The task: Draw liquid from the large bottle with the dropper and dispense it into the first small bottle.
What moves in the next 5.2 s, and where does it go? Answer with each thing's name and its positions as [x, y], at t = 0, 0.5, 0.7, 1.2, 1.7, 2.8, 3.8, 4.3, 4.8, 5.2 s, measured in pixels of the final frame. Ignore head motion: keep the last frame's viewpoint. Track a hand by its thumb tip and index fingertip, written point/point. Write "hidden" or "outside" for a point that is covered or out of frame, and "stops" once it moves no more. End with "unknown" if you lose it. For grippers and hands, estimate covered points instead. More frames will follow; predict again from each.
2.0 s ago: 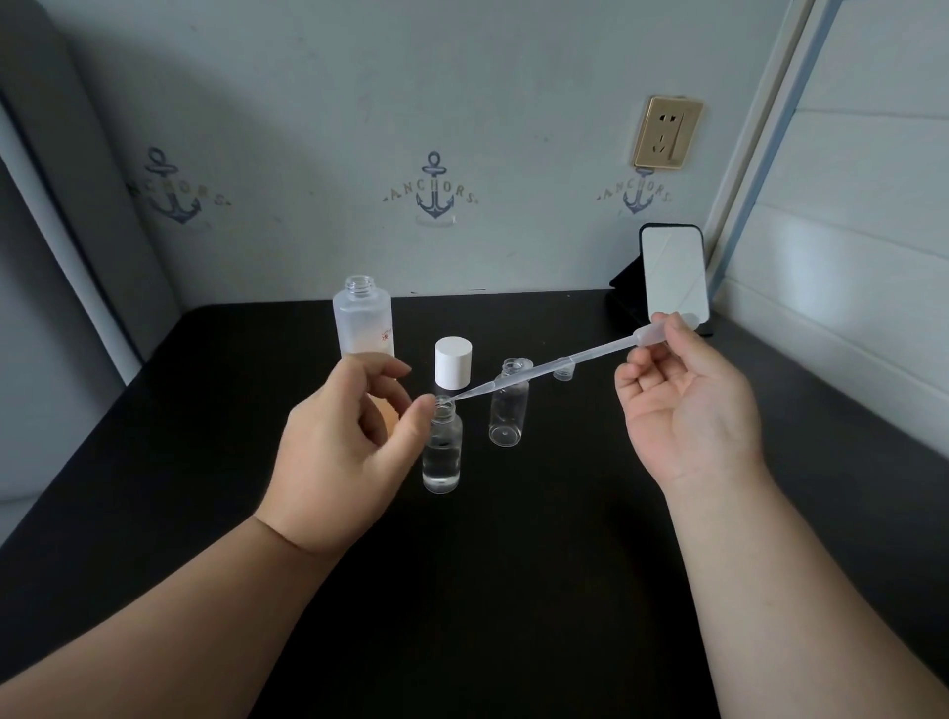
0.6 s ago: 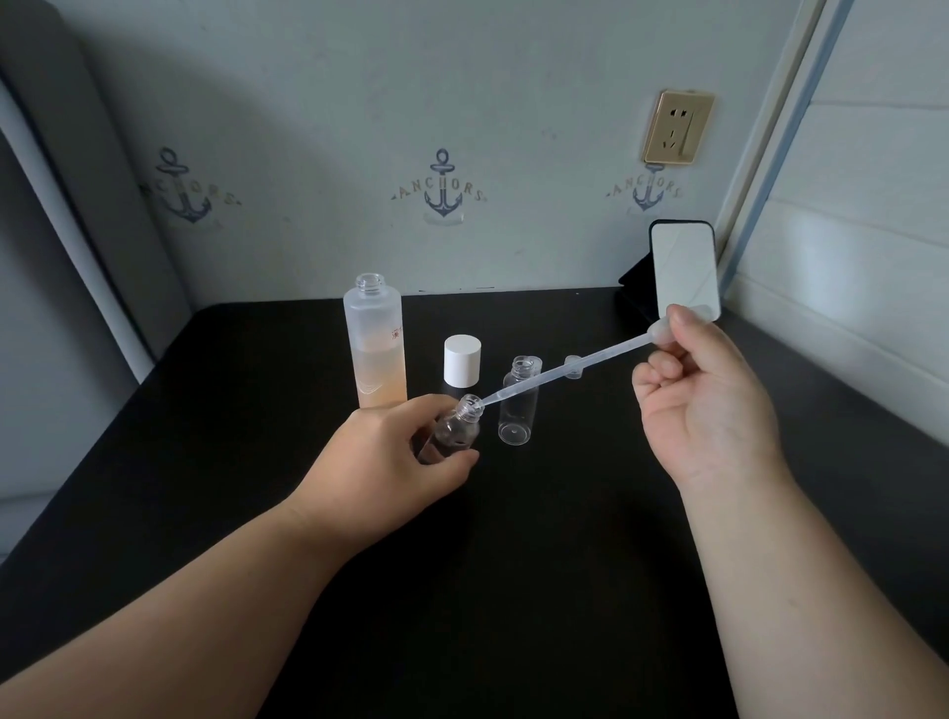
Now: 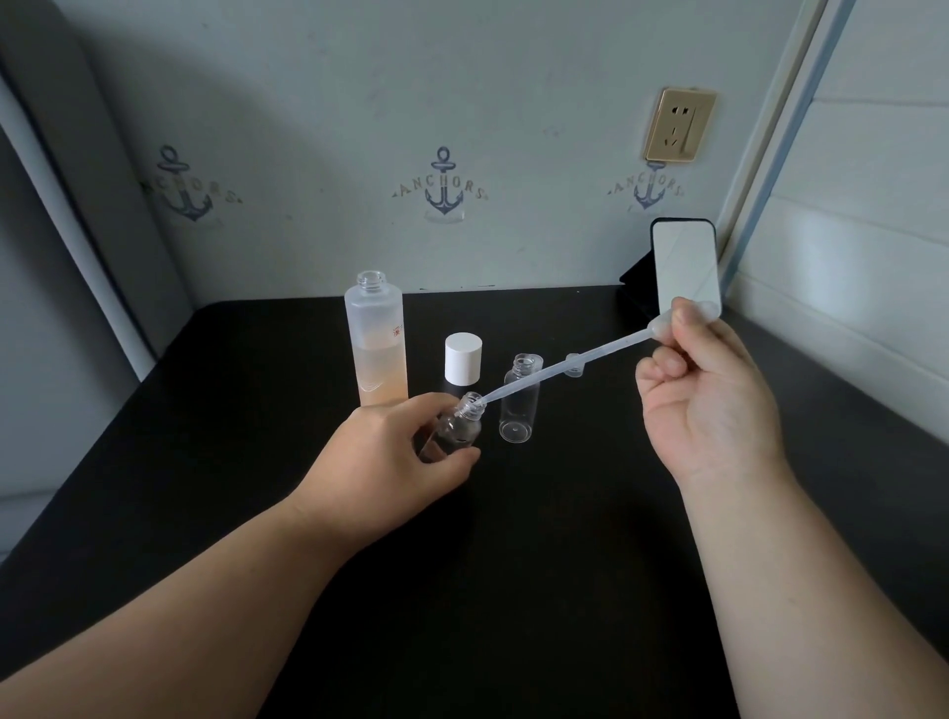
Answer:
translucent plastic dropper: [596, 353] [594, 345] [588, 339] [573, 324] [579, 309] [547, 343] [587, 321] [589, 350] stops
large frosted orange-tinted bottle: [378, 354] [378, 354] [378, 354] [380, 357] [402, 359] [418, 378] [381, 357] stops
left hand: [477, 454]/[473, 415] [490, 461]/[467, 435] [415, 378]/[426, 379] [413, 377]/[372, 334] [418, 389]/[408, 344] [413, 410]/[407, 345] [407, 376]/[370, 334] [415, 374]/[363, 331] [406, 391]/[410, 384] [481, 470]/[467, 444]
right hand: [668, 313]/[680, 312] [680, 312]/[669, 311] [684, 313]/[671, 314] [669, 311]/[663, 315] [681, 309]/[669, 314] [623, 326]/[619, 316] [683, 311]/[675, 313] [676, 316]/[668, 314] [676, 312]/[671, 317] [675, 308]/[678, 319]

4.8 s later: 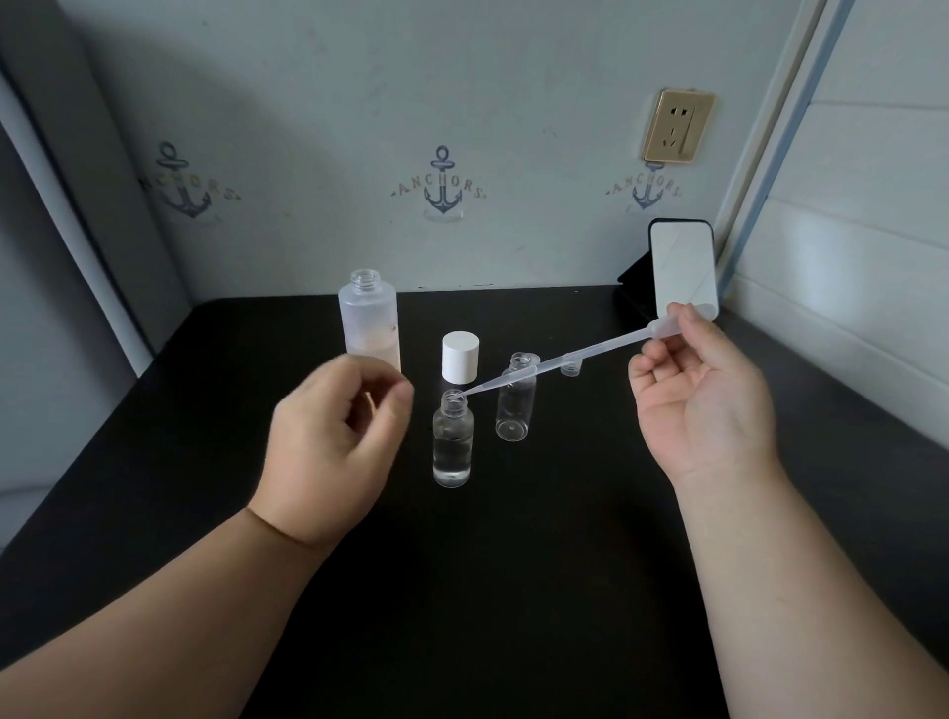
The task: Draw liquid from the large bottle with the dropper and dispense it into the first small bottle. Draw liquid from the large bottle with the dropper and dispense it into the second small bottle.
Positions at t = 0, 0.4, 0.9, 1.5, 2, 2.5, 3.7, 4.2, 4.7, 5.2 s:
translucent plastic dropper: [590, 351] [590, 348] [595, 348] [592, 349] [594, 348] [592, 350] [590, 331] [591, 329] [609, 319] [612, 317]
small clear bottle: [452, 440] [452, 437] [453, 430] [453, 430] [454, 431] [452, 430] [462, 408] [469, 394] stops
left hand: [402, 389]/[406, 382] [476, 467]/[463, 441] [468, 462]/[474, 438] [468, 462]/[468, 447] [470, 463]/[474, 441] [465, 460]/[462, 442] [477, 427]/[457, 404] [496, 411]/[439, 360] [536, 370]/[530, 326] [545, 384]/[537, 345]
right hand: [671, 312]/[667, 317] [670, 308]/[673, 319] [674, 307]/[682, 312] [669, 307]/[681, 311] [667, 308]/[679, 312] [662, 315]/[677, 306] [674, 321]/[690, 323] [681, 323]/[699, 327] [693, 327]/[707, 329] [697, 325]/[707, 327]

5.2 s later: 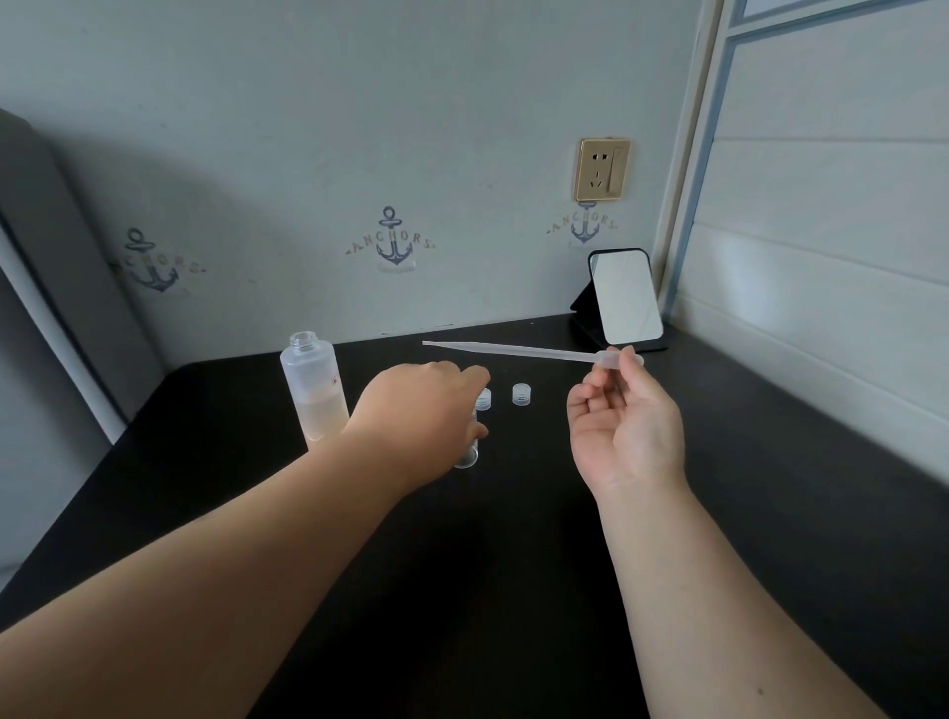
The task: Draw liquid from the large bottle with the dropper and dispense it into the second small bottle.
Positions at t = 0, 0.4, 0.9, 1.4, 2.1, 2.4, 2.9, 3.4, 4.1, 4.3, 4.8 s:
translucent plastic dropper: [534, 351] [532, 350] [493, 376] [466, 380] [464, 386] [466, 380] [480, 367] [495, 355] [467, 384] [436, 400] [447, 388]
large frosted orange-tinted bottle: [317, 399] [317, 399] [317, 399] [317, 399] [317, 399] [317, 399] [324, 416] [334, 415] [358, 429] [364, 430] [356, 428]
small clear bottle: [466, 440] [418, 469] [397, 492] stops
left hand: [483, 418]/[474, 382] [437, 464]/[422, 401] [414, 491]/[399, 430] [423, 518]/[404, 451] [406, 499]/[395, 466] [321, 421]/[267, 381] [352, 442]/[328, 409] [348, 450]/[331, 395] [349, 466]/[338, 403] [353, 467]/[345, 406] [348, 466]/[335, 403]
right hand: [611, 351]/[612, 354] [602, 355]/[600, 348] [556, 369]/[554, 361] [532, 371]/[528, 371] [535, 367]/[529, 372] [539, 365]/[535, 368] [553, 358]/[547, 357] [576, 344]/[568, 349] [529, 361]/[530, 361] [494, 378]/[494, 372] [511, 370]/[504, 361]

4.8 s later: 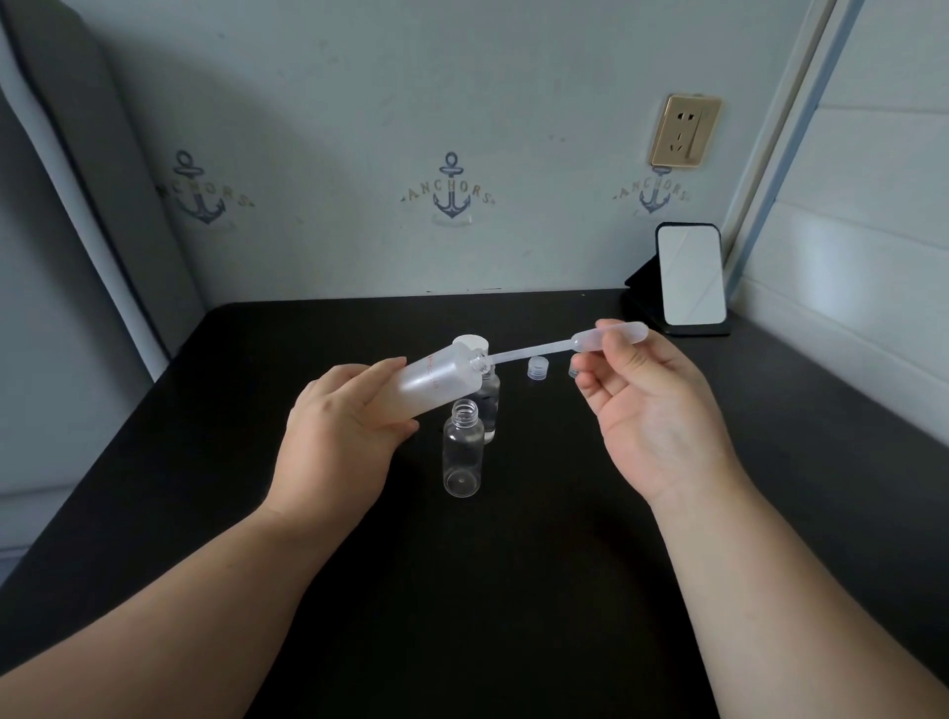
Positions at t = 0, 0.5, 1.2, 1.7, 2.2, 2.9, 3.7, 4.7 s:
translucent plastic dropper: [531, 351] [578, 326] [589, 359] [588, 360] [587, 361] [588, 361] [591, 359] [568, 332]
large frosted orange-tinted bottle: [418, 385] [398, 374] [380, 368] stops
small clear bottle: [463, 451] [463, 451] [463, 451] [463, 451] [462, 450] [443, 440] [442, 434] [455, 455]
left hand: [407, 424]/[397, 357] [398, 407]/[379, 345] [415, 395]/[374, 349] [368, 381]/[374, 381] [488, 471]/[480, 436] [466, 465]/[473, 421] [467, 462]/[471, 425] [410, 390]/[375, 348]
right hand: [607, 338]/[599, 328] [669, 319]/[657, 312] [672, 323]/[663, 321] [672, 321]/[659, 318] [672, 318]/[663, 318] [667, 315]/[675, 322] [668, 319]/[676, 315] [663, 319]/[657, 323]

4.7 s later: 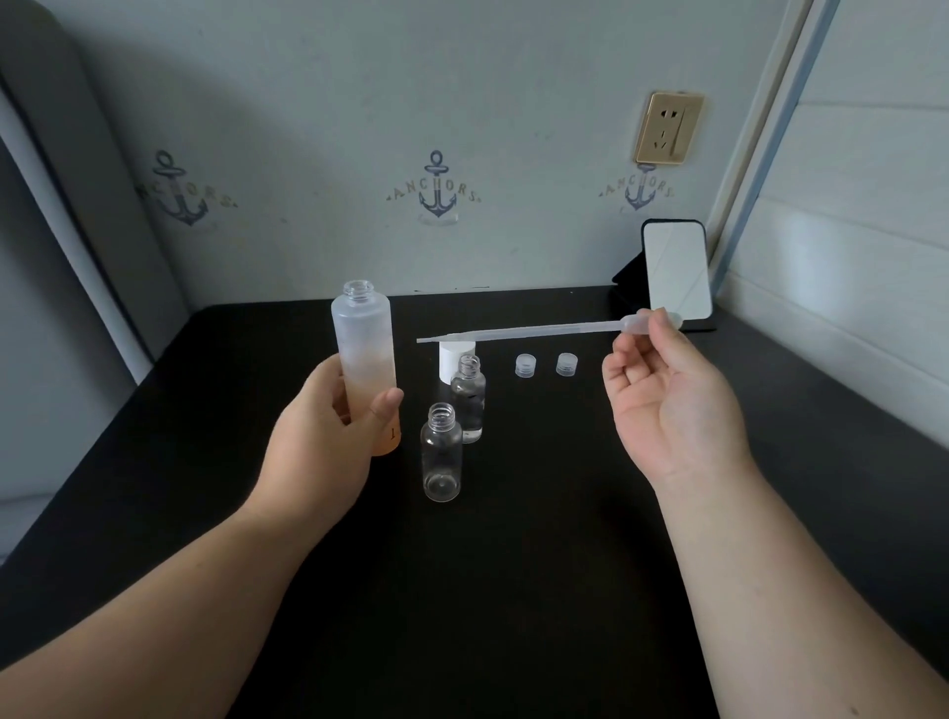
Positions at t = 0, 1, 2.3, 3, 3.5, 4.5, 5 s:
translucent plastic dropper: [552, 329] [553, 339] [554, 330] [572, 346] [571, 358] [579, 361] [570, 368]
large frosted orange-tinted bottle: [366, 366] [392, 382] [392, 377] [368, 372] stops
left hand: [395, 390]/[360, 348] [389, 415]/[380, 360] [391, 411]/[373, 351] [400, 391]/[354, 352] [346, 375]/[321, 350] [456, 468]/[456, 414] [459, 468]/[458, 411]
right hand: [645, 314]/[639, 319] [629, 321]/[639, 322] [648, 315]/[634, 309] [660, 311]/[661, 316] [652, 314]/[643, 317] [652, 313]/[649, 316] [639, 319]/[639, 320]

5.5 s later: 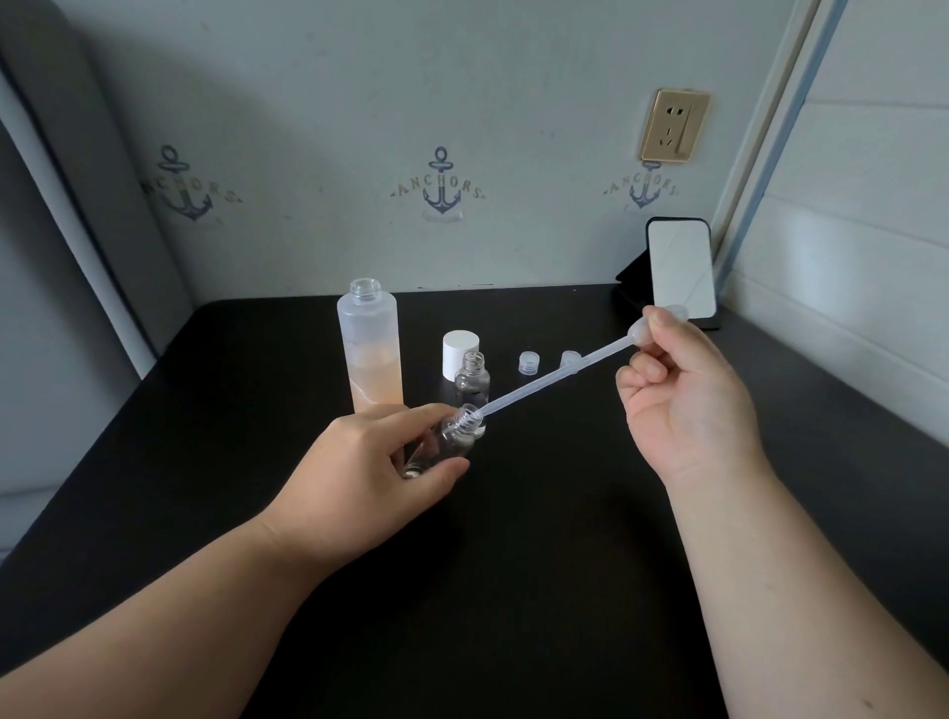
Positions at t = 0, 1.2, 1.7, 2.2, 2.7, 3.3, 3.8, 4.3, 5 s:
translucent plastic dropper: [574, 366] [562, 335] [564, 315] [566, 324] [522, 356] [520, 351] [563, 323] [582, 343] [580, 358]
large frosted orange-tinted bottle: [372, 363] [372, 363] [383, 368] [388, 373] [413, 385] [414, 383] [387, 374] [364, 366] [363, 358]
left hand: [466, 465]/[468, 408] [391, 380]/[339, 329] [407, 390]/[391, 351] [394, 403]/[386, 348] [408, 420]/[396, 356] [406, 418]/[391, 353] [393, 402]/[375, 343] [394, 384]/[357, 348] [414, 397]/[411, 394]
right hand: [642, 317]/[646, 319] [654, 310]/[646, 316] [661, 308]/[649, 316] [657, 313]/[654, 317] [589, 337]/[595, 331] [596, 335]/[586, 325] [657, 312]/[641, 308] [668, 317]/[658, 315] [660, 315]/[651, 318]

